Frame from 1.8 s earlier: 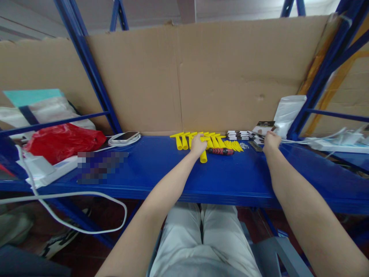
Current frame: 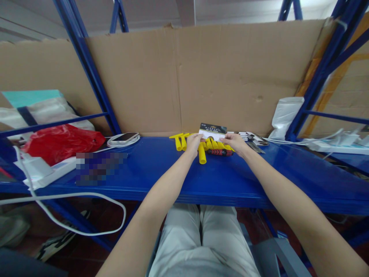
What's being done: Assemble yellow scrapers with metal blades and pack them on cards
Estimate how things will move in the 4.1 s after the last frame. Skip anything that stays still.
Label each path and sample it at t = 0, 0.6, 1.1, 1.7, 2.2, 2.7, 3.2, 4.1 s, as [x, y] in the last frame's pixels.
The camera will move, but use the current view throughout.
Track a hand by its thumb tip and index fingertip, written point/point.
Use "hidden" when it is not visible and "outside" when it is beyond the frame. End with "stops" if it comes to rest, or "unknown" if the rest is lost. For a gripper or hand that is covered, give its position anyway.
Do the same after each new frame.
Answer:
black and white packaging card: [213, 132] [216, 132] [219, 127] [211, 134] [212, 133] [213, 132] [214, 131] [209, 133]
yellow scraper: [201, 153] [203, 152] [193, 137] [198, 139] [201, 139] [220, 149] [224, 151] [221, 149]
left hand: [203, 134]/[205, 135] [204, 146]/[201, 145] [195, 132]/[196, 133] [192, 131]/[195, 133] [196, 130]/[198, 134] [209, 137]/[212, 136] [204, 127]/[206, 131] [205, 136]/[198, 130]
right hand: [216, 139]/[222, 141] [221, 132]/[224, 134] [226, 128]/[227, 129] [217, 133]/[219, 135] [218, 131]/[219, 134] [220, 130]/[220, 133] [222, 131]/[223, 132] [213, 141]/[216, 130]

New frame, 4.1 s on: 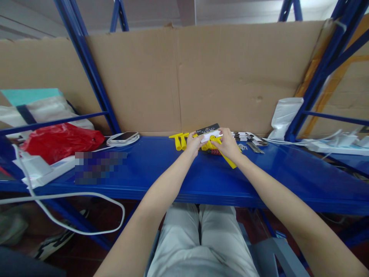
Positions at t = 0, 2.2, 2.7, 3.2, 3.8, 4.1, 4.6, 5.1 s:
black and white packaging card: [209, 133] [293, 149] [295, 149] stops
yellow scraper: [220, 149] [329, 163] stops
yellow scraper: [178, 142] [178, 142] [178, 142] [178, 142] [177, 141] [190, 140] [217, 138] [219, 141]
left hand: [204, 136]/[198, 130] [203, 138]/[199, 133] [204, 138]/[200, 133] [200, 139]/[200, 134] [187, 143]/[177, 137] unknown
right hand: [212, 141]/[215, 130] [297, 153]/[293, 148] unknown

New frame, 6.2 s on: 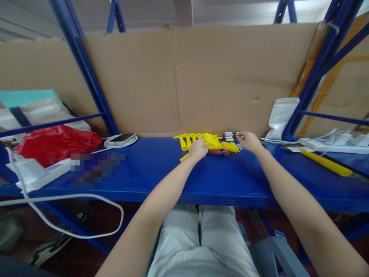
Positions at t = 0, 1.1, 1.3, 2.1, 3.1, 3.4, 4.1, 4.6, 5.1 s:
metal scraper blade: hidden [252, 146] [252, 146] [250, 144] [221, 141] stops
left hand: [208, 144]/[206, 143] [208, 144]/[206, 143] [208, 144]/[206, 143] [208, 144]/[206, 143] [208, 145]/[206, 143] [209, 146]/[207, 143] [213, 147]/[212, 143] [214, 146]/[213, 141] [214, 145]/[217, 138]

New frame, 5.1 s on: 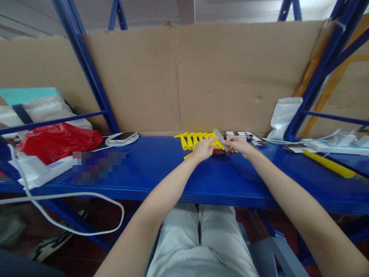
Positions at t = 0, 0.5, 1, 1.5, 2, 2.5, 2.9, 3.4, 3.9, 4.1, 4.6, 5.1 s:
metal scraper blade: [221, 138] [220, 139] [220, 139] [231, 146] [231, 146] [225, 145] [225, 145] [224, 145] [224, 145] [224, 145] [225, 146] hidden
small yellow clamp plate: hidden hidden hidden hidden hidden hidden [238, 146] [239, 141] [247, 140] [242, 143] [234, 135] [221, 142]
left hand: [215, 145]/[218, 138] [213, 144]/[218, 138] [214, 145]/[219, 139] [222, 149]/[228, 141] [221, 148]/[226, 141] [215, 147]/[220, 141] [215, 147]/[219, 141] [215, 147]/[219, 141] [216, 147]/[218, 140] [216, 148]/[218, 140] [216, 148]/[218, 140] [217, 148]/[215, 142]
right hand: [218, 140]/[227, 144] [220, 142]/[224, 145] [221, 142]/[224, 145] [224, 138]/[227, 142] [227, 136]/[226, 141] [238, 148]/[239, 152] [240, 147]/[240, 148] [243, 143]/[244, 142] [248, 135]/[246, 134] [239, 138]/[239, 136] [233, 137]/[231, 134] [222, 140]/[222, 140]

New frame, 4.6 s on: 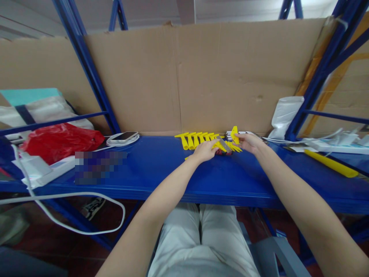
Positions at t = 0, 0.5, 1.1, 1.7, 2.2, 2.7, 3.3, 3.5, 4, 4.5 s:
small yellow clamp plate: [235, 135] [222, 142] [222, 143] [222, 144] [222, 144] [224, 147] [228, 149] [228, 150] [229, 150] [221, 139]
left hand: [217, 148]/[219, 139] [217, 148]/[216, 142] [218, 148]/[219, 142] [217, 148]/[218, 143] [217, 148]/[218, 143] [217, 149]/[218, 145] [221, 150]/[224, 146] [222, 151]/[224, 148] [223, 151]/[224, 148] [217, 145]/[217, 138]
right hand: [234, 136]/[232, 134] [223, 140]/[223, 140] [222, 141]/[226, 142] [247, 148]/[240, 147] [246, 149]/[241, 149] [244, 149]/[244, 152] [223, 140]/[224, 141] [224, 141]/[226, 140] [224, 140]/[224, 135] [220, 143]/[223, 145]

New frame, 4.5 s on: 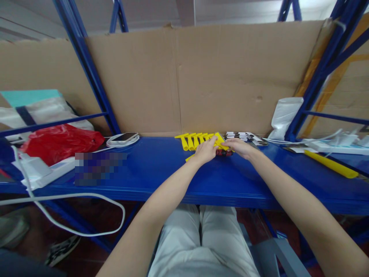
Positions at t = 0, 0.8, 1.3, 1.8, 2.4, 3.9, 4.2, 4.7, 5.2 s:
small yellow clamp plate: [221, 140] [220, 144] [220, 144] [220, 144] [221, 144] [220, 143] [220, 138] [215, 133] [217, 135]
right hand: [220, 144]/[223, 146] [219, 145]/[221, 148] [228, 139]/[227, 142] [250, 149]/[242, 147] [244, 148]/[243, 151] [245, 150]/[243, 152] [247, 150]/[243, 153] [231, 142]/[230, 141] [220, 139]/[226, 138]

